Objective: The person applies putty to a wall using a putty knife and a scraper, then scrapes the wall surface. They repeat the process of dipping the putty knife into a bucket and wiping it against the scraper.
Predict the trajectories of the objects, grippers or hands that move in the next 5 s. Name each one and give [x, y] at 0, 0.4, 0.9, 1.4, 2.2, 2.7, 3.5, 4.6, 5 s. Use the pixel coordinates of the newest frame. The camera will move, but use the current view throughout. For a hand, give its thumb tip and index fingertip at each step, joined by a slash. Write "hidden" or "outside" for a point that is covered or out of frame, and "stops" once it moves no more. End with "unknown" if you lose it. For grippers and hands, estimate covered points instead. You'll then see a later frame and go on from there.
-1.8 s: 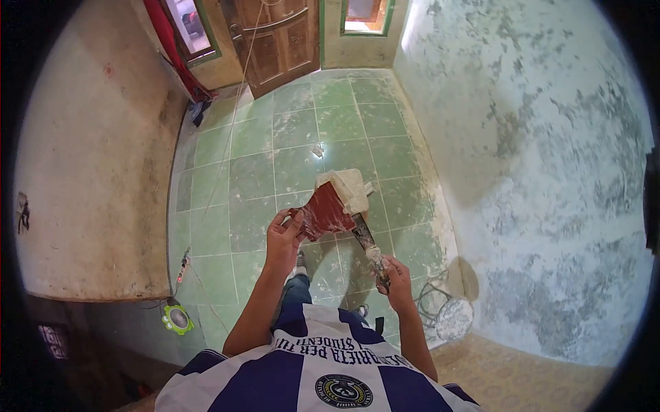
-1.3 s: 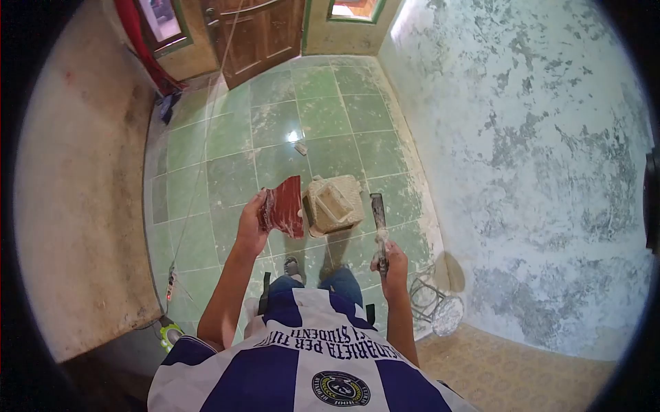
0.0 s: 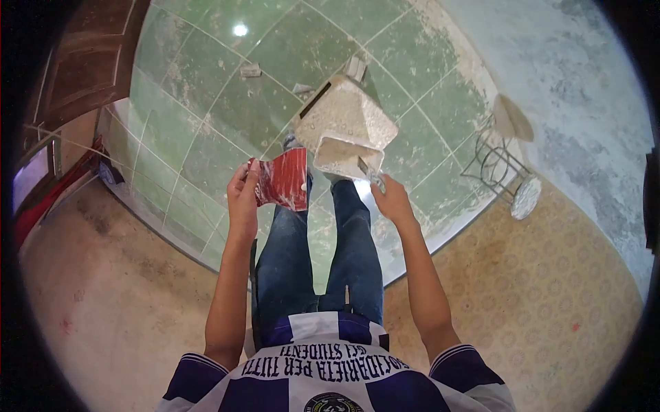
metal putty knife: [371, 175] [362, 156] [368, 161] [345, 160] [348, 158] [335, 159] [331, 152] [331, 162] [343, 157]
left hand: [254, 164]/[263, 163] [259, 169]/[267, 170] [259, 174]/[268, 175] [257, 174]/[266, 176] [255, 174]/[264, 175] [261, 177]/[268, 176] stops
right hand: [373, 184]/[378, 177] [361, 162]/[372, 163] [361, 162]/[371, 155] [340, 162]/[350, 155] [350, 162]/[356, 159] [330, 161]/[339, 155] [327, 152]/[334, 146] [328, 165]/[334, 156] [341, 158]/[350, 152]

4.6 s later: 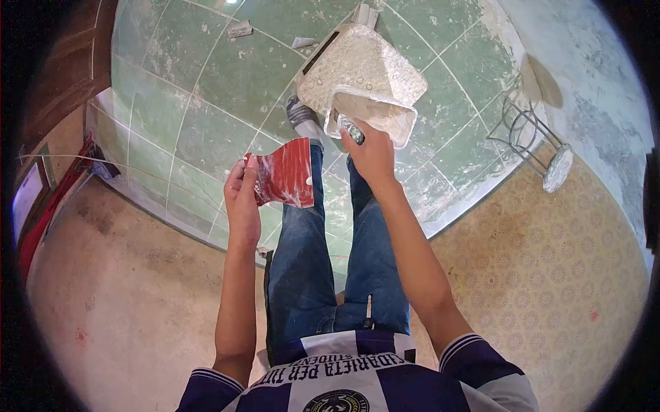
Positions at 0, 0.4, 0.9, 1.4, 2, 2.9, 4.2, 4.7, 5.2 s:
red plastic scraper: [285, 175] [282, 177] [274, 176] [270, 171] [277, 168] [284, 179] stops
metal putty knife: [349, 127] [365, 119] [373, 133] [353, 119] [351, 115] [384, 134] [380, 130] [360, 130] [398, 126]
left hand: [251, 161]/[261, 157] [247, 161]/[257, 158] [242, 161]/[251, 158] [235, 154]/[248, 155] [242, 151]/[253, 151] [251, 163]/[261, 160] stops
right hand: [345, 131]/[352, 119] [362, 122]/[374, 113] [371, 141]/[372, 125] [358, 129]/[353, 115] [352, 125]/[350, 110] [386, 144]/[382, 129] [379, 138]/[377, 125] [358, 139]/[357, 124] [395, 132]/[407, 128]

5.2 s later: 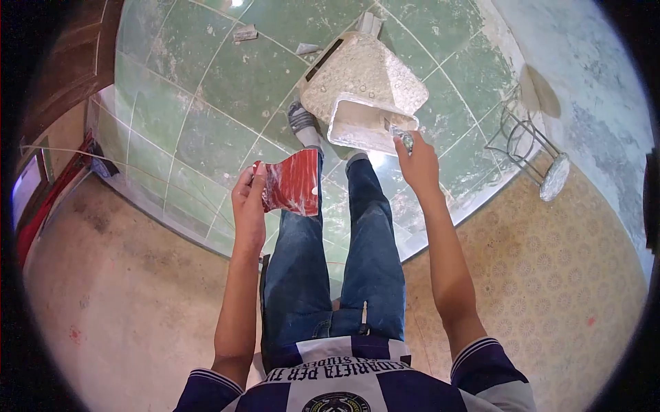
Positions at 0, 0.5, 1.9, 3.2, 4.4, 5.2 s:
red plastic scraper: [290, 184] [290, 187] [312, 188] [476, 343] outside outside
metal putty knife: [400, 135] [362, 125] [396, 157] [510, 325] outside [476, 405]
left hand: [260, 166]/[269, 165] [259, 170]/[267, 168] [282, 169]/[291, 166] [492, 353]/[489, 317] unknown
right hand: [398, 140]/[409, 137] [359, 128]/[370, 127] [421, 170]/[411, 167] [503, 342]/[524, 311] outside/[444, 409] [466, 411]/[461, 399]

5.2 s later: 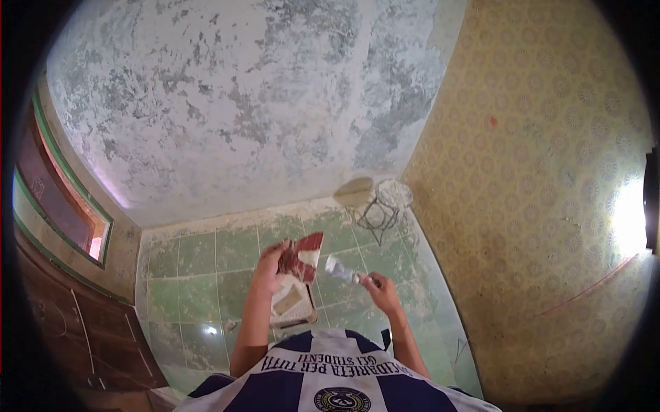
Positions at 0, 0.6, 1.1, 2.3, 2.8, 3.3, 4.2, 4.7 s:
red plastic scraper: [301, 257] [313, 260] [293, 262] [219, 271] [208, 279] [245, 290] [324, 296] [335, 290]
metal putty knife: [350, 274] [348, 258] [340, 251] [255, 270] [251, 274] [294, 288] [374, 280] [375, 289]
left hand: [284, 243]/[289, 244] [297, 244]/[303, 241] [276, 249]/[282, 246] [204, 259]/[209, 258] [191, 274]/[198, 271] [223, 283]/[230, 278] [313, 300]/[309, 284] [315, 283]/[322, 275]
right hand: [362, 280]/[365, 286] [362, 263]/[360, 274] [348, 266]/[340, 274] [268, 268]/[264, 279] [265, 274]/[261, 282] [310, 288]/[309, 297] [389, 279]/[385, 289] [391, 286]/[390, 293]

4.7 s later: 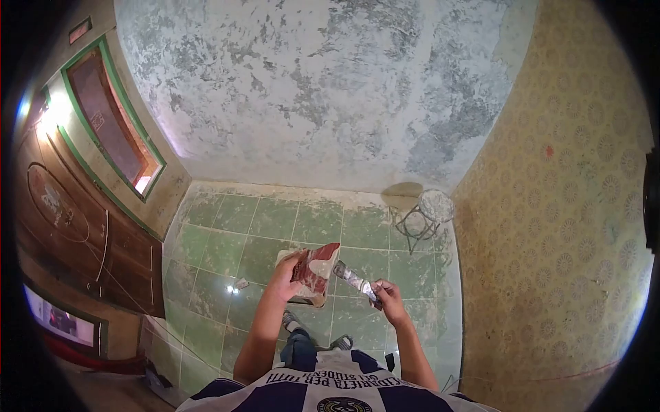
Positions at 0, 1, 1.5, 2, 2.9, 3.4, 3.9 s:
red plastic scraper: [317, 268] [335, 271] [326, 273] [350, 283] [308, 283] [298, 277] [345, 266]
metal putty knife: [357, 282] [368, 262] [377, 285] [386, 289] [344, 291] [334, 289] [386, 292]
left hand: [299, 254]/[310, 249] [321, 255]/[332, 252] [311, 257]/[322, 256] [341, 266]/[349, 265] [300, 266]/[308, 267] [288, 262]/[296, 261] [339, 248]/[343, 249]
right hand: [373, 285]/[371, 292] [368, 283]/[373, 263] [380, 304]/[387, 289] [385, 308]/[393, 295] [343, 309]/[350, 295] [333, 309]/[342, 296] [385, 309]/[394, 296]

